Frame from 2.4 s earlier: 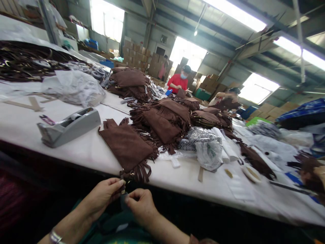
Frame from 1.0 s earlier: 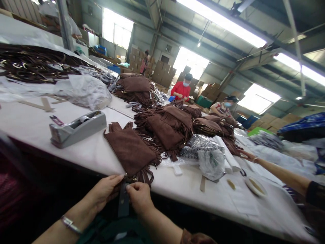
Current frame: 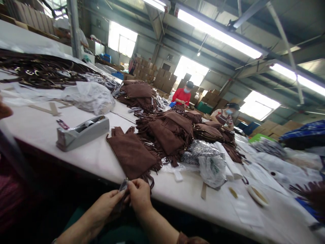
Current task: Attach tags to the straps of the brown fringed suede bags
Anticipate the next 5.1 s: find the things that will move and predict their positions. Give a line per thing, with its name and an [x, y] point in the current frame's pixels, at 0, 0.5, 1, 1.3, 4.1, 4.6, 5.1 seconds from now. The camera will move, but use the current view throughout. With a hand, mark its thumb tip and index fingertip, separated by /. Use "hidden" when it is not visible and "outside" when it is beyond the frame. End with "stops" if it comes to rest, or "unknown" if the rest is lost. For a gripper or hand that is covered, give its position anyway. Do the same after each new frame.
translucent plastic wrapping strip: [124, 186] [122, 183] [117, 188] [119, 188] hidden hidden [120, 186]
right hand: [129, 183]/[128, 186] [130, 188]/[125, 186] [120, 193]/[121, 191] [122, 190]/[118, 189] unknown

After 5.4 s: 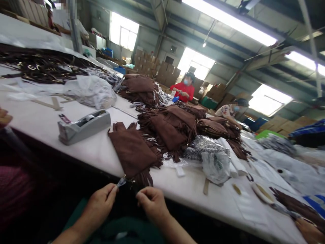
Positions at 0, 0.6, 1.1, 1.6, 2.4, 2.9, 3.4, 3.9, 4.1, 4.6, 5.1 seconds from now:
translucent plastic wrapping strip: [121, 182] [120, 183] [120, 183] [119, 184] [117, 194] [118, 193] [117, 190] [118, 188] [119, 187] [119, 191] [122, 189]
left hand: [117, 187]/[116, 198] [113, 190]/[115, 199] [105, 195]/[114, 196] [110, 190]/[115, 195] [117, 195]/[113, 200] [121, 192]/[114, 207] [117, 190]/[111, 205] [117, 192]/[113, 204] [119, 190]/[113, 203] [120, 195]/[117, 204] [116, 197]/[112, 202]
right hand: [138, 195]/[137, 203] [119, 187]/[119, 194] [118, 188]/[118, 192] [117, 191]/[118, 194] [113, 197]/[115, 200] [117, 199]/[116, 196] [120, 199]/[120, 203] [114, 194]/[117, 195] [118, 192]/[118, 196] [120, 194]/[120, 202] [119, 195]/[117, 193]

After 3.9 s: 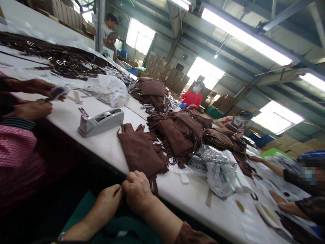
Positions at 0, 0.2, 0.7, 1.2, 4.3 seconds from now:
brown fringed suede bag with strap: [142, 154] [142, 155] [141, 155] [141, 155] [146, 138]
translucent plastic wrapping strip: [127, 184] [128, 184] [128, 187] [130, 186] [124, 153]
right hand: [124, 190]/[126, 191] [128, 188]/[127, 192] [129, 191]/[128, 199] [130, 191]/[126, 189] unknown

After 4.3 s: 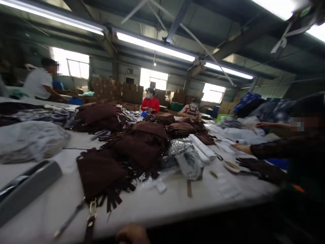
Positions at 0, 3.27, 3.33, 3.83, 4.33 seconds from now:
translucent plastic wrapping strip: hidden [173, 187] [174, 187] [132, 226] outside

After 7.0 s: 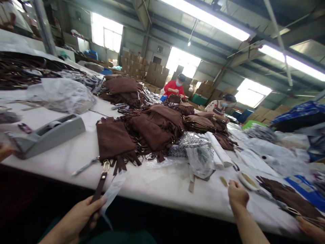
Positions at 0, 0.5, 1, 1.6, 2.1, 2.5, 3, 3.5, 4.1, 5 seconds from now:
brown fringed suede bag with strap: [115, 140] [112, 140] [109, 140] [108, 140] [108, 141] [108, 140] [109, 141] [109, 141] [108, 141] [106, 140]
translucent plastic wrapping strip: [111, 195] [108, 195] [101, 219] [96, 216] [95, 232] [92, 235] [91, 234] [92, 234] [90, 228] [88, 213]
left hand: [108, 194]/[103, 205] [104, 198]/[101, 205] [96, 197]/[98, 205] [94, 199]/[95, 208] [83, 216]/[85, 220] [98, 206]/[97, 208] [98, 206]/[100, 207] [99, 206]/[100, 208] [99, 196]/[99, 206] [97, 183]/[96, 194]
right hand: [230, 180]/[227, 183] [117, 186]/[114, 195] [110, 193]/[114, 201] [97, 205]/[98, 212] [100, 228]/[99, 232] [97, 232]/[96, 238] [96, 232]/[95, 237] [98, 231]/[95, 236] [94, 209]/[97, 214] [99, 187]/[101, 198]

